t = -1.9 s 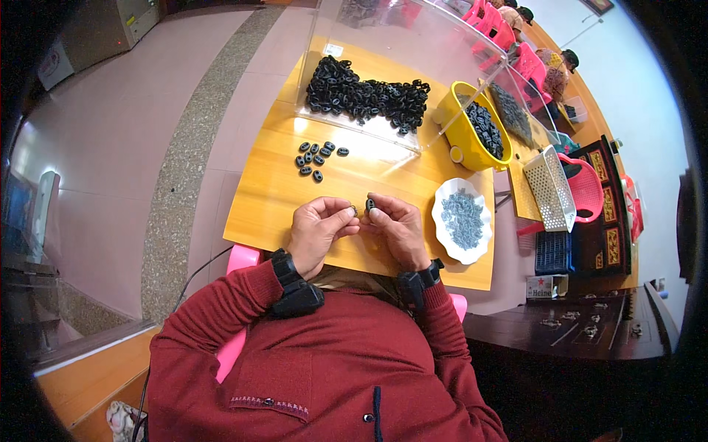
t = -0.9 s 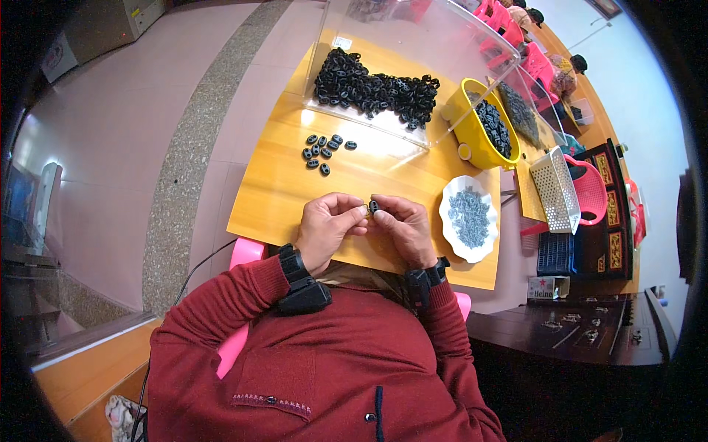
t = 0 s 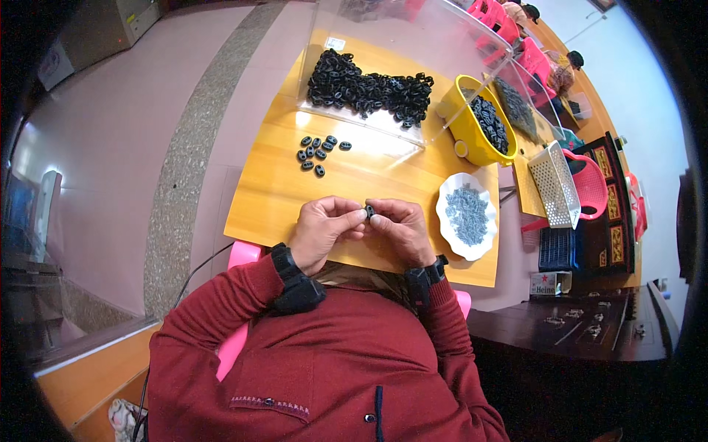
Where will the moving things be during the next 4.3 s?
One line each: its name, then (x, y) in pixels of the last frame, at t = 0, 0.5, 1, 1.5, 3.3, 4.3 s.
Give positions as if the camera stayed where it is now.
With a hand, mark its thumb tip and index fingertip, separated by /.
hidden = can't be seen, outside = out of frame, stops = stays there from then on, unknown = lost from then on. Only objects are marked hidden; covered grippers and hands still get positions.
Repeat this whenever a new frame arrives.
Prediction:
black oval plastic shell: (368, 211) (371, 216) (407, 204) hidden hidden hidden
left hand: (360, 213)/(360, 209) (363, 217)/(364, 215) (369, 217)/(368, 217) (368, 220)/(368, 219) stops
right hand: (374, 218)/(368, 202) (376, 223)/(369, 209) (411, 212)/(407, 198) (497, 121)/(496, 117) (382, 138)/(383, 132) (393, 143)/(395, 139)

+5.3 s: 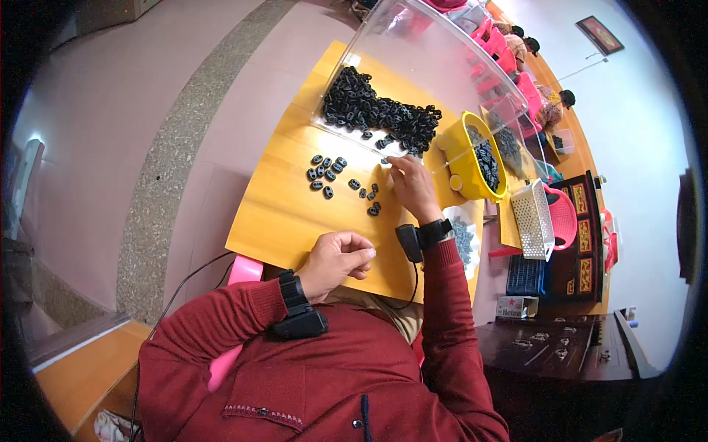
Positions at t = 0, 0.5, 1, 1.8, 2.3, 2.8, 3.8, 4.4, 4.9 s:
small black plastic insert: (384, 161) (382, 172) (380, 194) (369, 248) (372, 253) (371, 253) (373, 252) (373, 252) (385, 262)
right hand: (393, 171)/(389, 163) (386, 175)/(387, 171) (382, 199)/(386, 196) (395, 248)/(396, 244) (441, 247)/(442, 240) (441, 243)/(442, 240) (451, 238)/(452, 234) (450, 242)/(451, 242) (408, 260)/(404, 259)

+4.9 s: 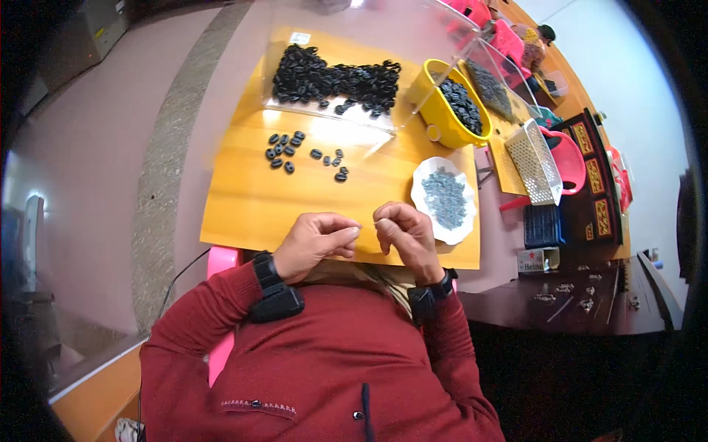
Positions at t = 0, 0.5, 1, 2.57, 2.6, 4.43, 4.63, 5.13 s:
small black plastic insert: (360, 228) (352, 225) (352, 225) (349, 216) (350, 216) hidden hidden (347, 218)
left hand: (351, 230)/(356, 229) (348, 224)/(353, 229) (348, 223)/(351, 231) (343, 213)/(347, 222) (343, 213)/(347, 222) unknown
right hand: (383, 220)/(380, 221) (359, 226)/(357, 227) (359, 226)/(357, 228) (363, 220)/(360, 210) (360, 220)/(357, 211) (356, 217)/(355, 217) stops

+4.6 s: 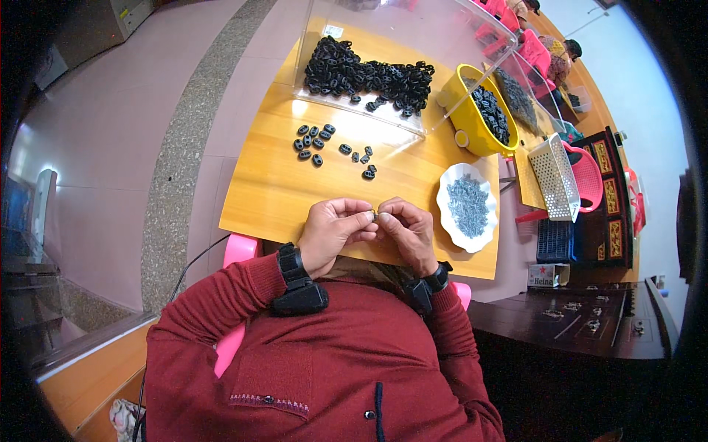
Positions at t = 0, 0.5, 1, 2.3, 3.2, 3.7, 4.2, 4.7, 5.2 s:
black oval plastic shell: (368, 175) (368, 175) (368, 175) (368, 187) (374, 198) (366, 202) (364, 199) (367, 197) (370, 198)
small black plastic insert: hidden (373, 216) (374, 214) (359, 200) stops
right hand: (382, 216)/(380, 217) (379, 217)/(379, 218) (381, 214)/(378, 216) (376, 189)/(377, 183) (381, 207)/(379, 199) (370, 207)/(368, 199) (367, 208)/(362, 193) (372, 204)/(367, 189) (377, 205)/(371, 190)

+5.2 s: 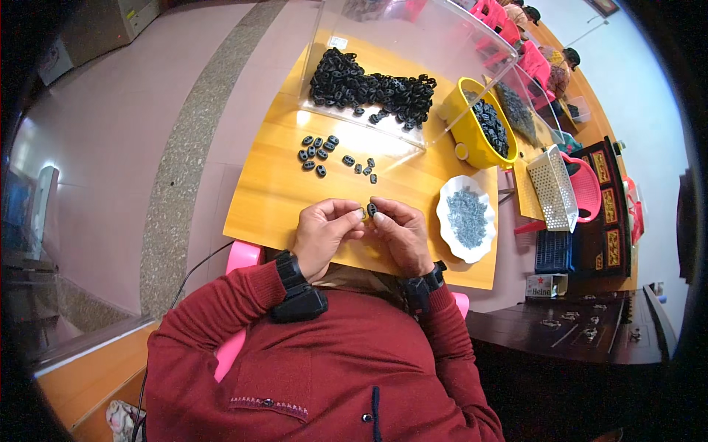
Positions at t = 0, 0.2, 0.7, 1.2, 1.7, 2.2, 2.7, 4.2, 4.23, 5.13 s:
black oval plastic shell: (372, 209) (370, 211) (370, 214) (373, 219) (385, 219) hidden hidden hidden hidden hidden
small black plastic insert: (371, 162) (371, 162) (371, 162) (371, 162) (371, 162) (371, 162) (371, 162) (373, 215) (373, 215) (371, 229)
left hand: (358, 213)/(359, 208) (359, 214)/(361, 210) (360, 214)/(362, 212) (366, 221)/(366, 217) stops
right hand: (379, 216)/(372, 201) (378, 217)/(370, 202) (376, 221)/(369, 206) (379, 226)/(373, 211) (393, 223)/(389, 209) (506, 124)/(505, 119) (387, 167)/(385, 162) (377, 217)/(371, 214) (378, 218)/(373, 215) (455, 223)/(456, 223)

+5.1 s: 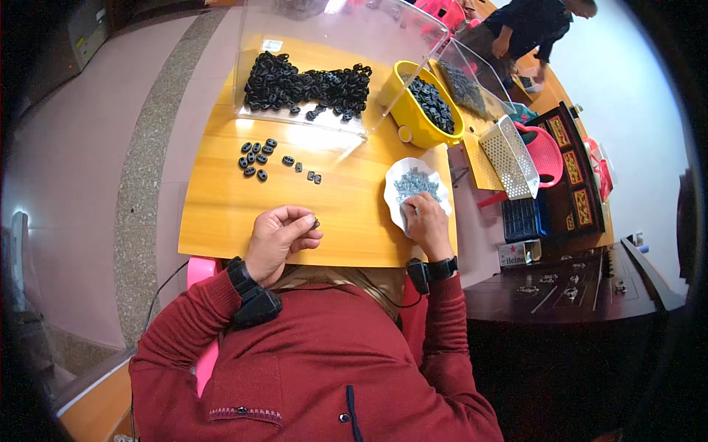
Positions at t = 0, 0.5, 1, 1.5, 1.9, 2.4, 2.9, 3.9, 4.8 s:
right hand: (408, 205)/(409, 206) (413, 207)/(415, 205) (417, 204)/(418, 204) (335, 221)/(334, 218) (331, 223)/(333, 221) (331, 220)/(330, 224) (332, 221)/(330, 225) (332, 223)/(329, 224) (331, 206)/(326, 210)

